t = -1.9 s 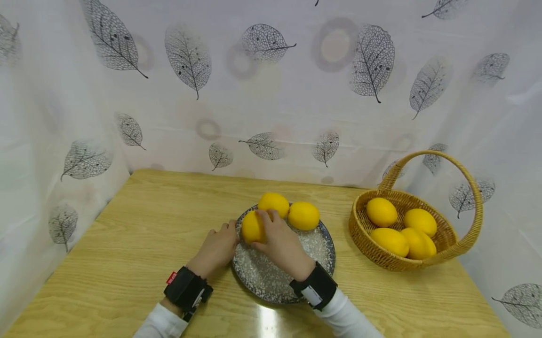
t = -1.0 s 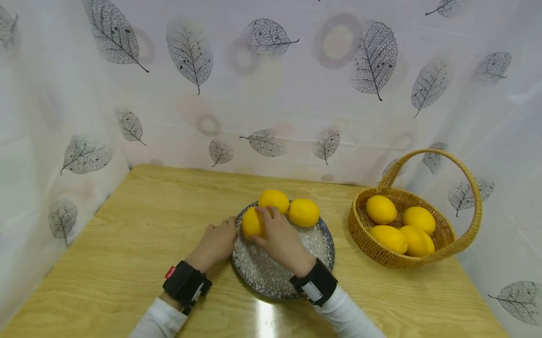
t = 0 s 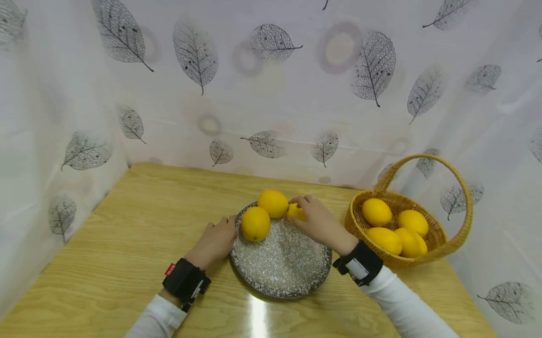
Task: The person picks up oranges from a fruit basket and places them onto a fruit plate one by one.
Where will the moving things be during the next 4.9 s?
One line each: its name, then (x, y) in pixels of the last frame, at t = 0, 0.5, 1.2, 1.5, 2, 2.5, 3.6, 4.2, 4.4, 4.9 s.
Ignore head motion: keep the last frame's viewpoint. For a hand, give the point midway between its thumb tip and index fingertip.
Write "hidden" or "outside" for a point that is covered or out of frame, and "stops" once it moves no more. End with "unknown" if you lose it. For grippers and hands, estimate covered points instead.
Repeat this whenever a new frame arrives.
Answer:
yellow-orange citrus fruit: (377, 212) (377, 212) (377, 212) (383, 214) (381, 214) (379, 215) (374, 209) (366, 203) (362, 201) (345, 202)
right hand: (290, 210) (344, 192) (371, 202) (375, 205) (376, 207) (374, 209) (371, 203) (363, 199) (359, 198) (341, 199)

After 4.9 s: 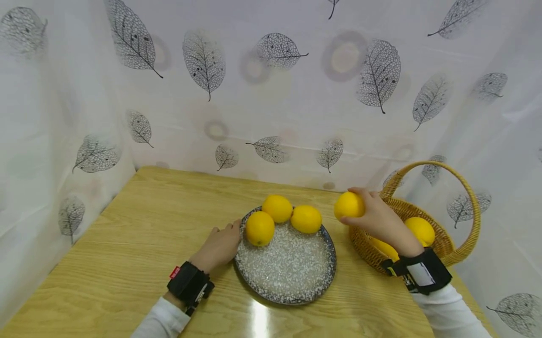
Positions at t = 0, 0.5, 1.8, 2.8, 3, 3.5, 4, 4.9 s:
yellow-orange citrus fruit: (350, 207) (333, 210) (287, 229) (286, 234) stops
right hand: (346, 204) (328, 208) (283, 229) (281, 233) stops

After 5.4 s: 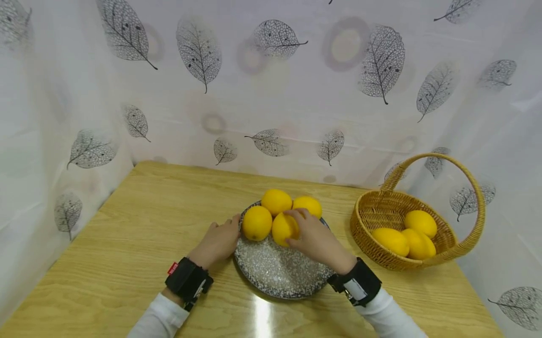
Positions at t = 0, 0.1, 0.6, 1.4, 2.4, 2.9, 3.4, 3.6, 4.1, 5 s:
yellow-orange citrus fruit: (420, 224) (420, 224) (420, 224) hidden hidden hidden (406, 219) (404, 218) (398, 217) (390, 207)
right hand: (284, 227) (288, 225) (319, 204) (378, 196) unknown

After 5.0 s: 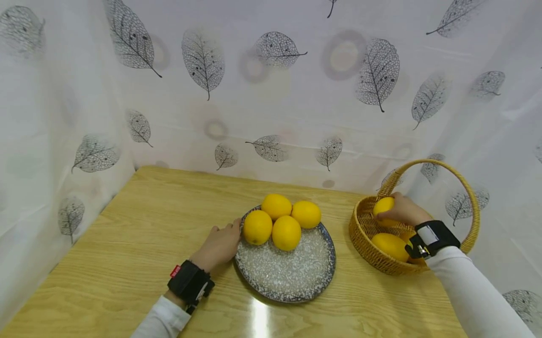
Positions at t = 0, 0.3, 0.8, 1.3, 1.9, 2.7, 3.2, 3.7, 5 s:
yellow-orange citrus fruit: (387, 210) (382, 208) (377, 204) (367, 207) (348, 216) (326, 228) (318, 233) (314, 237) (315, 240)
right hand: (384, 207) (380, 204) (374, 201) (364, 204) (345, 214) (325, 226) (317, 232) (313, 236) (314, 238)

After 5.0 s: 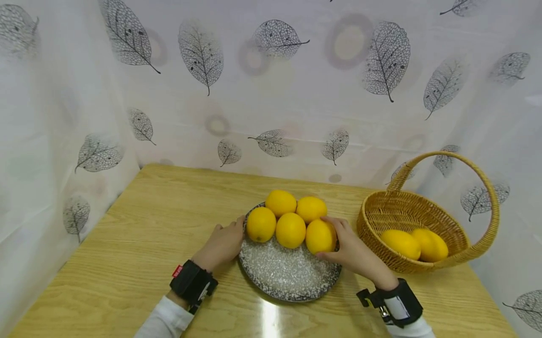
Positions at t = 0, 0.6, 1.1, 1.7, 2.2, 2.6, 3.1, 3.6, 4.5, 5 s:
yellow-orange citrus fruit: (401, 244) (401, 244) (401, 244) (401, 244) (401, 244) (400, 244) (397, 241) (395, 241) (387, 228) (357, 239)
right hand: (319, 237) (319, 237) (324, 227) (364, 209) (390, 226) (386, 232) (385, 232) (382, 232) (378, 216) (347, 226)

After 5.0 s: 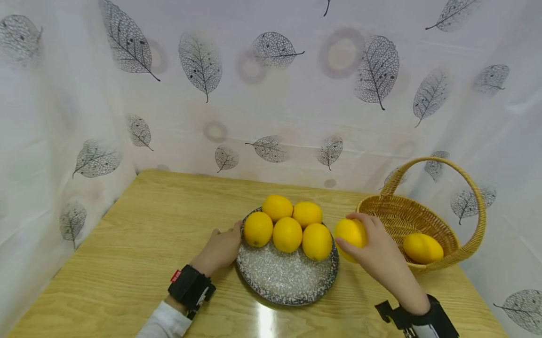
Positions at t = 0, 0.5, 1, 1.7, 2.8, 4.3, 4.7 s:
yellow-orange citrus fruit: (352, 239) (316, 259) (305, 270) (302, 272) stops
right hand: (342, 228) (305, 252) (294, 264) (290, 267) (292, 267) (359, 209) (397, 212)

